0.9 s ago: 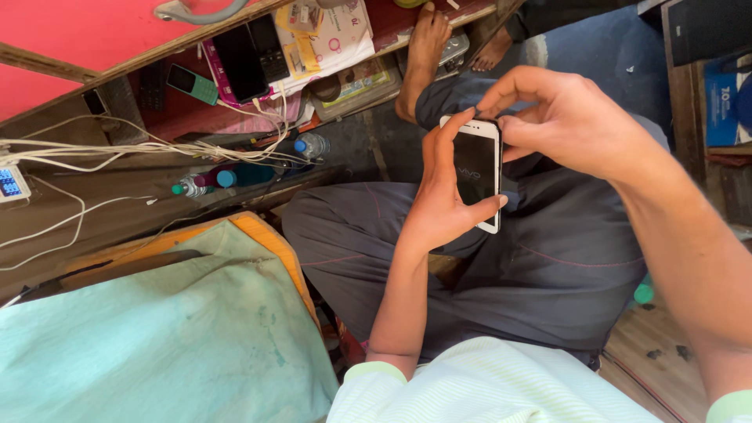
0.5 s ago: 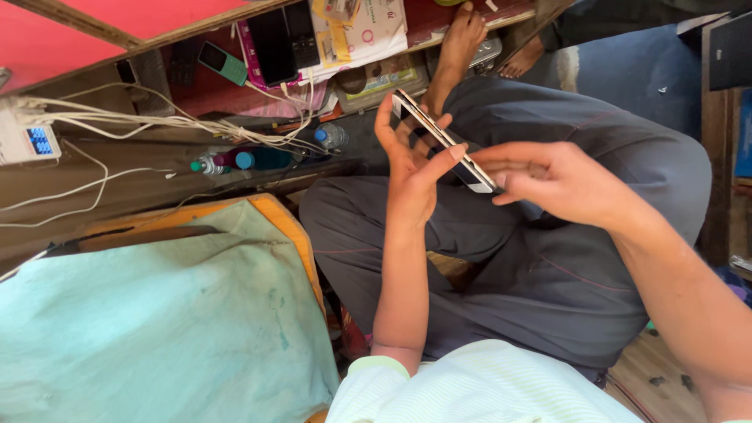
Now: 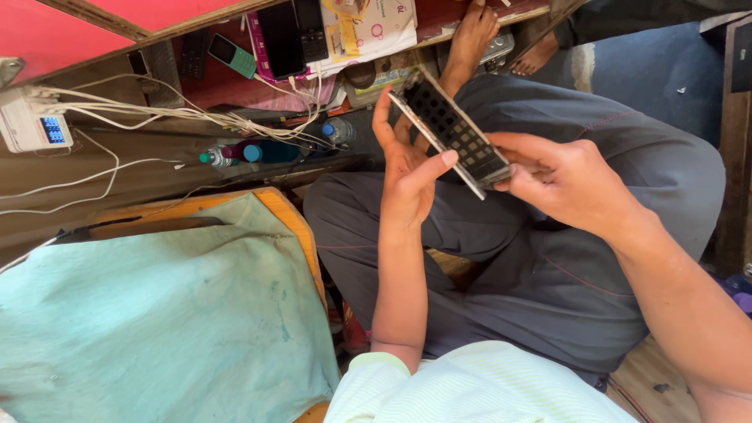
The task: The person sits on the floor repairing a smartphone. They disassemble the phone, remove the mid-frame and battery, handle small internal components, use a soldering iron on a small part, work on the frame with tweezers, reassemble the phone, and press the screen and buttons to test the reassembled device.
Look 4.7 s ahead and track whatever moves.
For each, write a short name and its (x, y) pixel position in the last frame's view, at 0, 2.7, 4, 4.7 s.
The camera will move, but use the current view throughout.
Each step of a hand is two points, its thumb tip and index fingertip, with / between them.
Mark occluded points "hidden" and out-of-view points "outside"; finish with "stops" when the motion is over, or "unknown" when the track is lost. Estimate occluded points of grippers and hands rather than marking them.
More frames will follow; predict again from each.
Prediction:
phone back housing with grid pattern: (456, 129) (479, 108) (510, 221) (525, 206)
right hand: (511, 170)/(490, 136) (556, 131)/(519, 109) (616, 193)/(557, 187) (526, 164)/(533, 143)

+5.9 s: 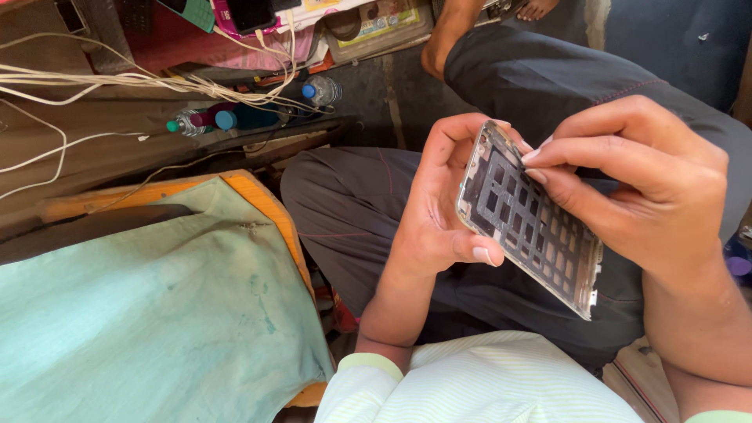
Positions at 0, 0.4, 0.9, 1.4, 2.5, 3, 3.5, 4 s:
phone back housing with grid pattern: (531, 217) (542, 196) (551, 199) (542, 207) hidden hidden outside outside
small thin metal button strip: hidden hidden (538, 138) (563, 120) (629, 61) (629, 73) (732, 175) (641, 359)
left hand: (497, 253)/(483, 142) (520, 251)/(486, 142) (535, 251)/(499, 138) (493, 253)/(479, 128) unknown
right hand: (538, 165)/(544, 147) (547, 155)/(549, 131) (545, 149)/(554, 132) (585, 137)/(597, 118) (634, 76)/(628, 76) (632, 86)/(630, 83) (736, 202)/(747, 201) (658, 374)/(687, 350)

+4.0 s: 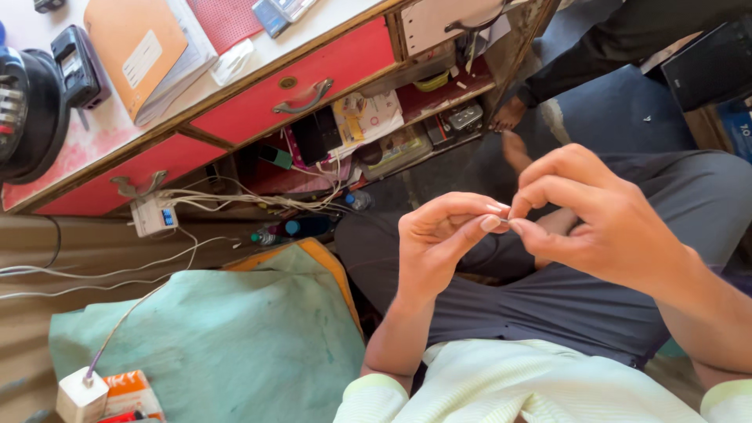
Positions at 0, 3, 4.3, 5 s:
small thin metal button strip: (506, 220) (748, 148) (749, 140) (751, 146)
left hand: (485, 218)/(488, 205) (717, 163)/(725, 143) (730, 159)/(729, 138) (733, 165)/(734, 142)
right hand: (519, 228)/(521, 210) outside outside outside

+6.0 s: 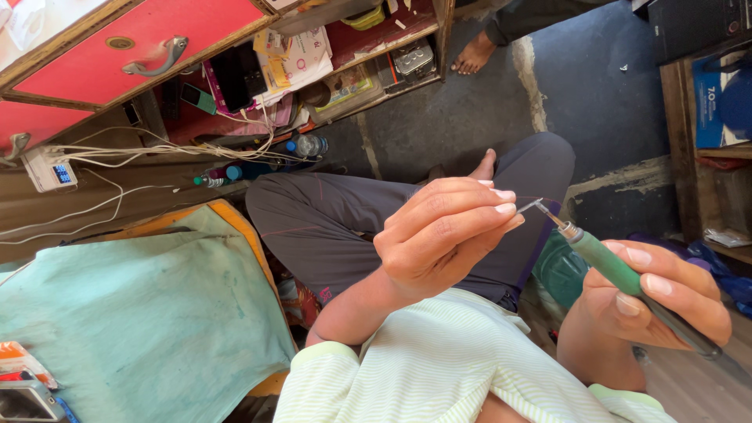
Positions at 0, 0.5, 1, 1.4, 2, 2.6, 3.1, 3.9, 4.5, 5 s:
small thin metal button strip: (530, 206) (530, 206) (531, 206) (534, 204) (475, 173) hidden hidden (401, 210) (448, 189) (474, 190)
left hand: (519, 219)/(504, 205) (519, 220)/(504, 207) (519, 220)/(504, 207) (522, 219)/(508, 205) (475, 169)/(470, 161) (596, 173)/(601, 162) (606, 178)/(609, 170) (381, 228)/(381, 217) outside outside

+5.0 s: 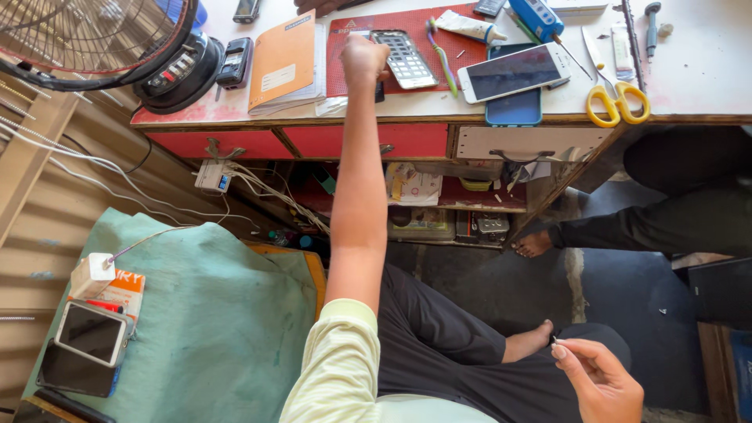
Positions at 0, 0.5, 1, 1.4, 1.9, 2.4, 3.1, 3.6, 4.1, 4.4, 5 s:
phone back housing with grid pattern: (405, 59) (432, 171) (482, 294) (479, 326) (487, 334) (489, 336) (502, 353) stops
small thin metal button strip: (553, 340) (518, 314) (510, 325) (511, 358) (506, 349) (525, 337) (506, 321) (502, 325) hidden hidden hidden
left hand: (386, 45)/(385, 48) (410, 158)/(408, 143) (463, 305)/(457, 268) (463, 325)/(469, 253) (478, 352)/(480, 270) (483, 353)/(483, 272) (500, 386)/(499, 299) (491, 382)/(495, 297) stops
right hand: (559, 352)/(562, 342) (526, 325)/(526, 320) (518, 337)/(518, 326) (520, 366)/(516, 356) (506, 355)/(513, 348) (525, 343)/(529, 338) (510, 327)/(514, 323) (508, 332)/(509, 328) (511, 331)/(508, 332) (509, 328)/(511, 328) (510, 331)/(511, 322)

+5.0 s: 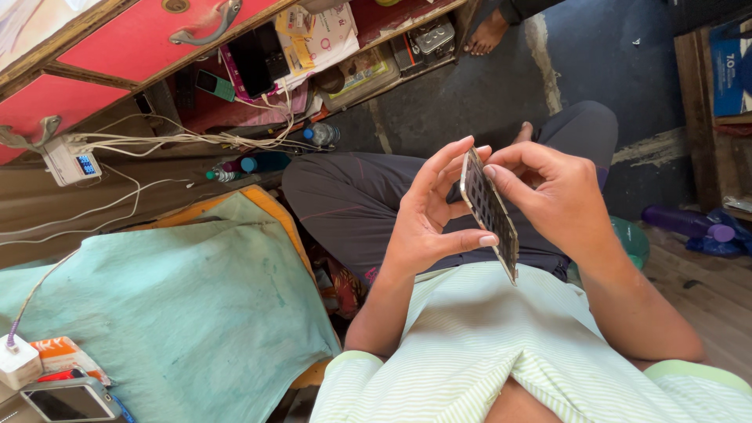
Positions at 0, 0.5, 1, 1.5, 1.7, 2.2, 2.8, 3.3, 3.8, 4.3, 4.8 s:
phone back housing with grid pattern: (489, 214) (488, 213) (490, 214) (487, 216) (486, 216) (491, 214) (494, 214) (498, 214) (499, 214) (500, 214) (505, 213)
left hand: (491, 241)/(467, 140) (489, 238)/(464, 138) (491, 240)/(466, 140) (483, 242)/(460, 142) (480, 241)/(459, 142) (491, 245)/(465, 146) (492, 243)/(470, 143) (500, 249)/(474, 153) stops
right hand: (493, 170)/(490, 158) (496, 169)/(492, 156) (494, 176)/(493, 167) (493, 178)/(492, 166) (495, 178)/(493, 167) (496, 176)/(494, 164) (494, 169)/(495, 157) (496, 169)/(496, 156) (497, 166)/(498, 156) (500, 165)/(502, 160) (500, 162)/(505, 161)

